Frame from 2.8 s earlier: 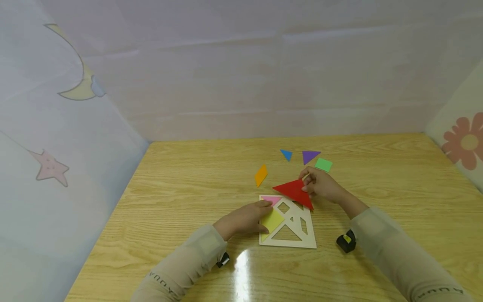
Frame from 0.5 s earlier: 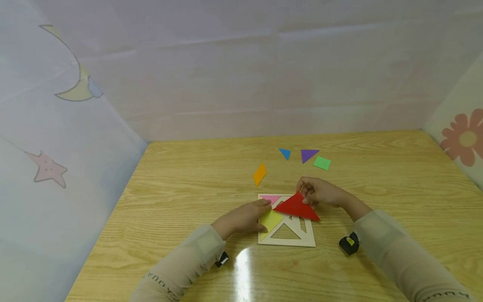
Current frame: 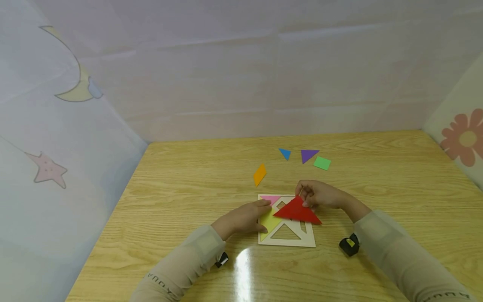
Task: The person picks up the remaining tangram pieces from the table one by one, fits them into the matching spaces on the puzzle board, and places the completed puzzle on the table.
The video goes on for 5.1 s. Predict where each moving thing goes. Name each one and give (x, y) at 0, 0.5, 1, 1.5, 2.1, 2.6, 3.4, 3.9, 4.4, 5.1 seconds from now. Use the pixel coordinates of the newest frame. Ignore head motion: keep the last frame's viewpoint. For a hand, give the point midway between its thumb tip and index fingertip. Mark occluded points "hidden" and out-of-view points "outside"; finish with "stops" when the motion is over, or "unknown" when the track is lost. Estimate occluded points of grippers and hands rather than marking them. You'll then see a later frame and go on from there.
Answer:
large red triangle tangram piece: (297, 211) (297, 214) (297, 216) (295, 219) (295, 224) (293, 225) (290, 229) (289, 230) stops
right hand: (306, 202) (306, 205) (304, 207) (303, 210) (300, 213) (299, 216) (296, 219) (295, 221) stops

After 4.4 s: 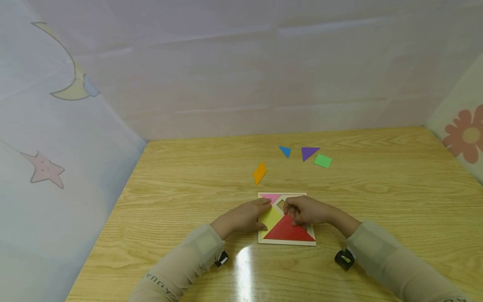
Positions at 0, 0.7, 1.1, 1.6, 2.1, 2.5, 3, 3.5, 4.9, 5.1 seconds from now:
right hand: (295, 221) (293, 222) (292, 223) (291, 225) (290, 224) (291, 225) (295, 228) (297, 231) (300, 239) (301, 239)

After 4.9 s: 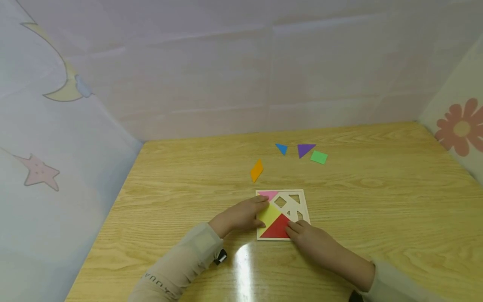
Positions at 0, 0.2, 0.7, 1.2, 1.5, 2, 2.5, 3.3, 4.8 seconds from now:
right hand: (298, 235) (299, 235) (302, 238) (309, 234) (312, 235) (313, 233) (315, 236) stops

